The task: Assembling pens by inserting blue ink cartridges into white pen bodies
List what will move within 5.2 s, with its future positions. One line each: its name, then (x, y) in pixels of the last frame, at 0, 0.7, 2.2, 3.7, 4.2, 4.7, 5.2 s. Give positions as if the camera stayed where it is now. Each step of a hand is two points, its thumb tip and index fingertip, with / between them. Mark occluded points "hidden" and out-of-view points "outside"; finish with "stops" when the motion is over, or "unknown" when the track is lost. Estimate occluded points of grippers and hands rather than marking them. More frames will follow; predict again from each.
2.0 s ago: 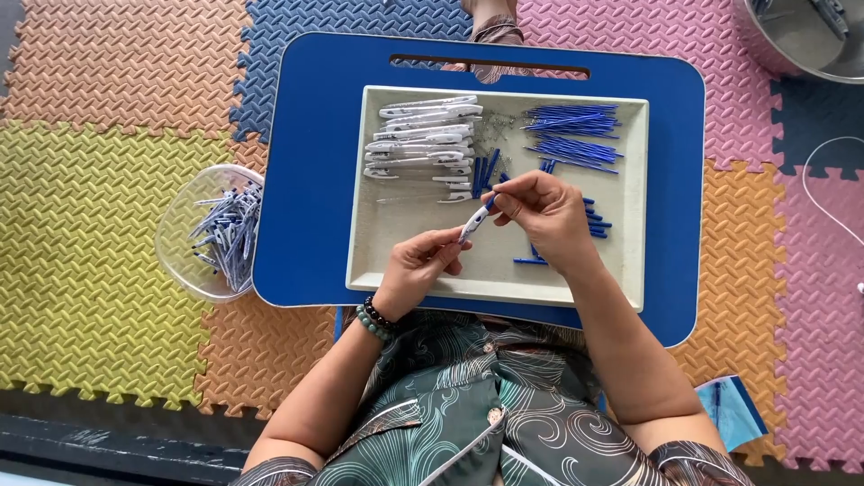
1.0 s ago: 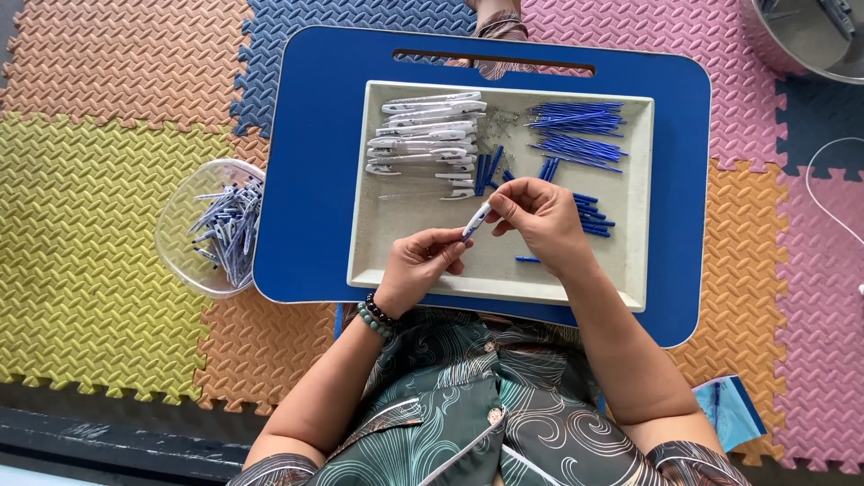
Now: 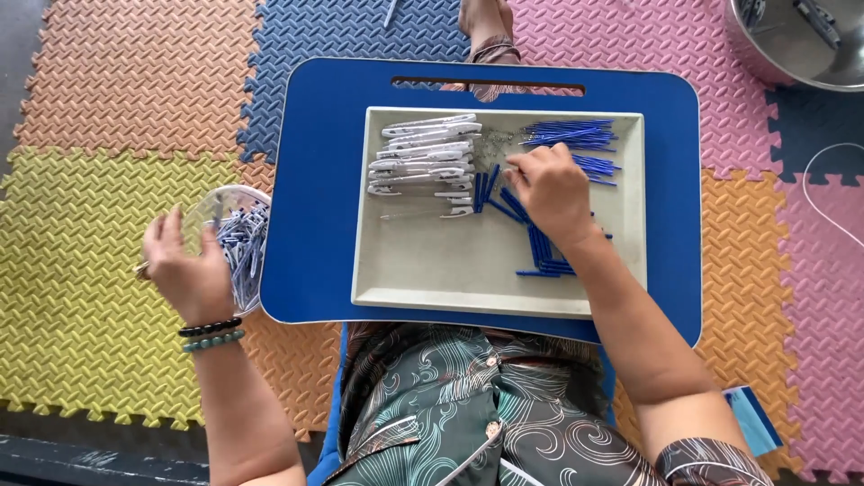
white and clear pen body: (429, 213) (441, 220) (439, 231) (455, 237) (450, 231) (458, 240) (459, 238)
thin blue ink cartridge: hidden hidden (577, 176) (485, 209) hidden hidden hidden
left hand: (208, 229)/(179, 208) (429, 231)/(440, 217) (434, 242)/(442, 227) (443, 247)/(456, 232) (438, 245)/(449, 227) (447, 248)/(460, 232) (447, 249)/(459, 232)
right hand: (512, 170)/(510, 158) (507, 188)/(510, 179) (606, 187)/(611, 181) (497, 195)/(500, 190) (493, 208)/(497, 205) (520, 184)/(519, 177) (515, 192)/(514, 183)

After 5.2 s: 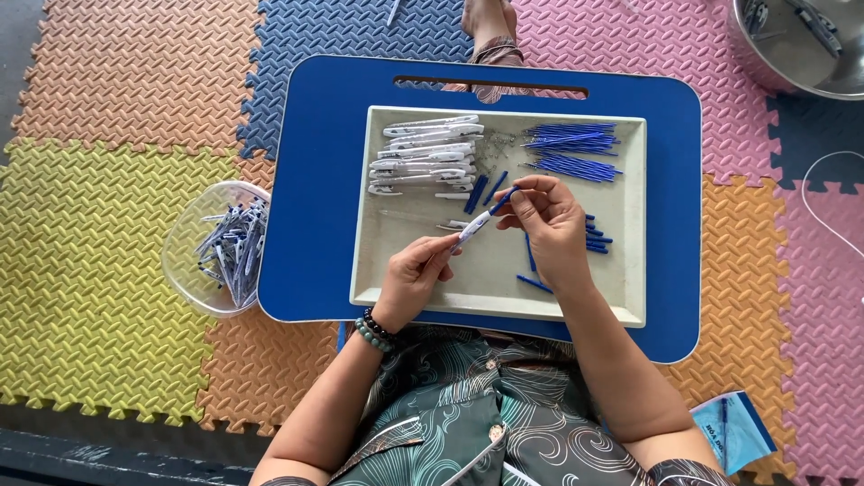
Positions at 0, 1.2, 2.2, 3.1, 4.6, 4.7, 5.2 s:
white and clear pen body: (459, 239) (461, 241) (461, 243) (405, 227) hidden hidden hidden
white and clear pen body: hidden hidden (423, 223) (423, 223) (468, 248) (471, 257) (467, 257)
small metal spring: hidden hidden hidden hidden (527, 214) (509, 224) (495, 228)
left hand: (447, 249)/(459, 233) (449, 249)/(459, 236) (450, 252)/(459, 238) (402, 241)/(408, 215) (462, 258)/(470, 245) stops
right hand: (517, 193)/(516, 184) (519, 196)/(517, 190) (499, 212)/(494, 216) (546, 179)/(544, 180) (528, 215)/(539, 201) (516, 222)/(524, 210) (498, 238)/(496, 232)

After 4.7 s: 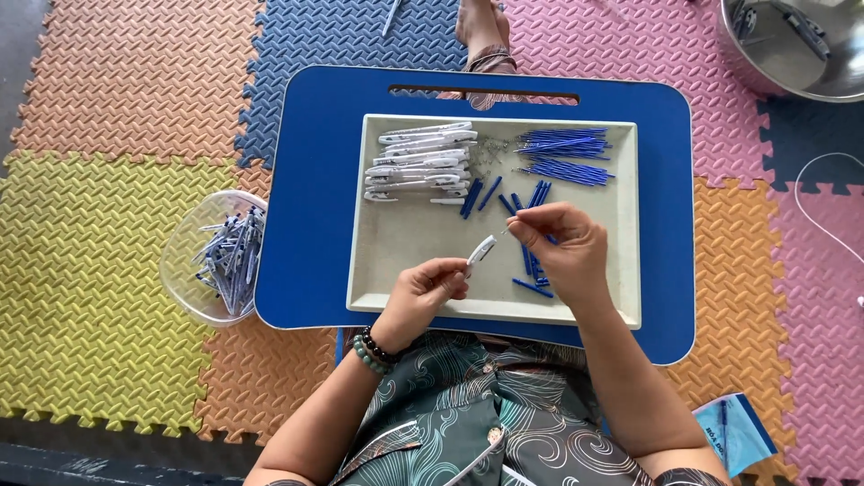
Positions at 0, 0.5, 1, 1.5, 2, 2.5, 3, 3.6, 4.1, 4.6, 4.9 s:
white and clear pen body: (467, 265) (463, 265) (436, 239) (439, 238) (442, 239) (447, 247) (443, 245) (444, 243) (443, 242) (440, 241) (430, 234)
thin blue ink cartridge: hidden hidden (552, 178) (556, 175) (505, 211) (513, 213) hidden hidden hidden hidden hidden
pile of short blue pen plungers: (540, 238) (540, 238) (540, 238) (540, 238) (540, 238) (540, 238) (540, 238) (551, 223) (540, 202) (553, 212) (553, 212)
left hand: (460, 275)/(467, 263) (457, 272)/(464, 259) (430, 250)/(437, 237) (431, 249)/(440, 237) (432, 250)/(442, 239) (437, 255)/(449, 243) (430, 252)/(443, 241) (431, 252)/(442, 241) (432, 251)/(442, 240) (433, 253)/(438, 235) (425, 246)/(428, 221)
right hand: (510, 230)/(517, 218) (492, 246)/(490, 240) (574, 185)/(576, 183) (578, 180)/(583, 180) (535, 209)/(532, 206) (549, 197)/(542, 196) (499, 253)/(500, 233) (531, 268)/(513, 254) (517, 227)/(519, 222) (610, 171)/(609, 157) (612, 168)/(602, 154)

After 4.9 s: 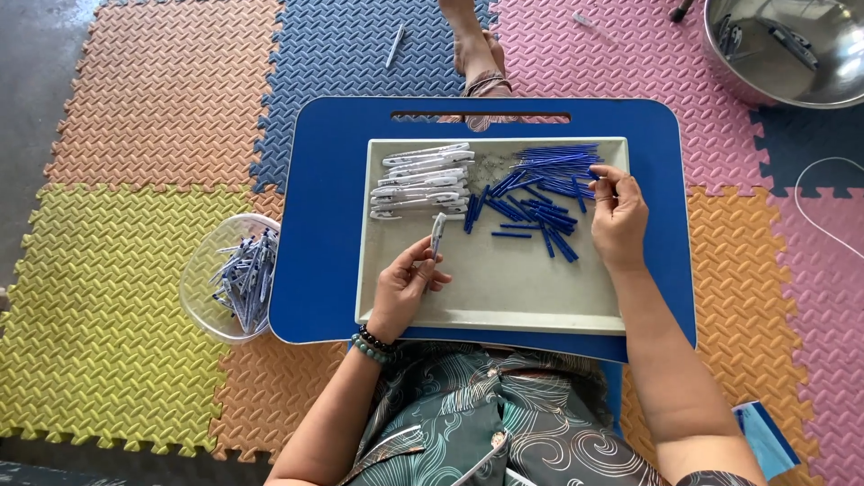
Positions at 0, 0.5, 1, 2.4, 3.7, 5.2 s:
white and clear pen body: (433, 250) (437, 256) (440, 257) (446, 261) (458, 263) (451, 263)
short blue pen plunger: (594, 180) (593, 177) (587, 186) (494, 223) (492, 225) (485, 238)
left hand: (428, 261)/(431, 237) (434, 265)/(435, 247) (437, 266)/(438, 248) (442, 273)/(448, 253) (451, 277)/(457, 257) (442, 275)/(449, 256)
right hand: (601, 179)/(591, 167) (588, 185)/(591, 174) (585, 188)/(584, 177) (491, 226)/(493, 223) (503, 215)/(498, 208) (491, 232)/(484, 234)

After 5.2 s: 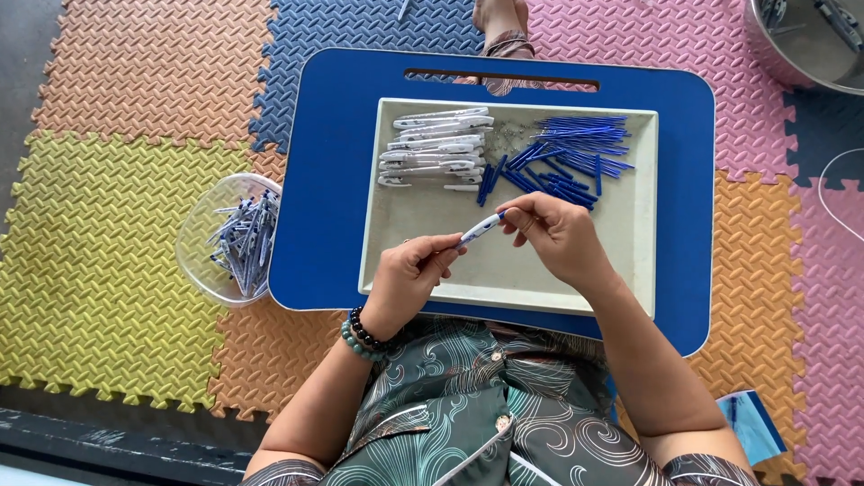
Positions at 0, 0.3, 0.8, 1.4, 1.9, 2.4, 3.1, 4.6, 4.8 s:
white and clear pen body: (463, 240) (464, 246) (460, 248) (237, 226) hidden hidden hidden hidden hidden
white and clear pen body: hidden hidden hidden hidden (430, 179) (447, 190) (469, 227) stops
left hand: (452, 252)/(461, 233) (452, 258)/(462, 239) (452, 261)/(457, 241) (236, 239)/(230, 228) (417, 179)/(425, 163) (439, 203)/(445, 191) (462, 242)/(466, 226) (457, 254)/(461, 235) (459, 254)/(463, 235)
right hand: (508, 210)/(500, 212) (507, 218)/(496, 214) (498, 217)/(494, 223) (549, 156)/(549, 156) (488, 161)/(490, 155) (529, 153)/(520, 158) (504, 210)/(494, 196) (594, 192)/(599, 191) (595, 192)/(602, 194)

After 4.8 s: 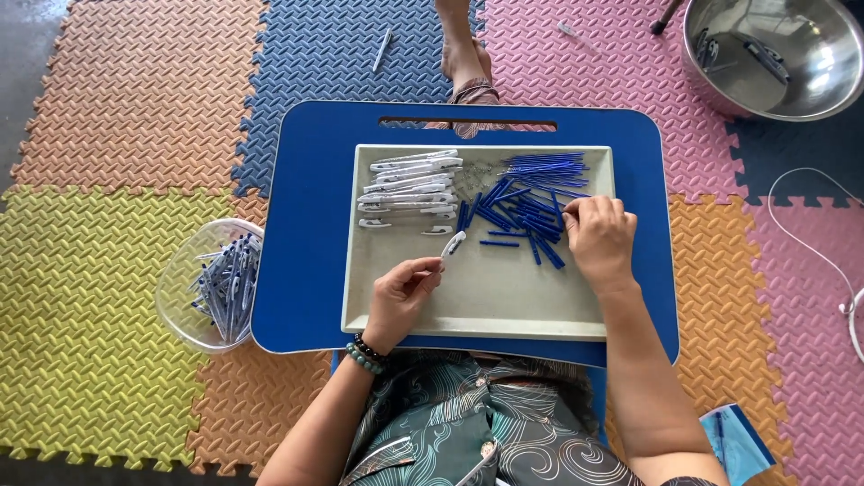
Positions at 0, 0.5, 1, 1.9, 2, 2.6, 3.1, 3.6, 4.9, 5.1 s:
thin blue ink cartridge: (556, 205) (578, 195) (508, 231) hidden hidden hidden hidden hidden hidden hidden
short blue pen plunger: (499, 243) (499, 243) (499, 243) (499, 243) (499, 243) (498, 246) (484, 238) (486, 241) (478, 250) (476, 249)
right hand: (563, 212)/(570, 214) (605, 197)/(607, 196) (545, 218)/(543, 215) (482, 237)/(470, 232) (501, 233)/(502, 227) (505, 247)/(507, 245) (501, 237)/(503, 236) (503, 238)/(508, 241) (482, 246)/(485, 251) (480, 251)/(481, 250)

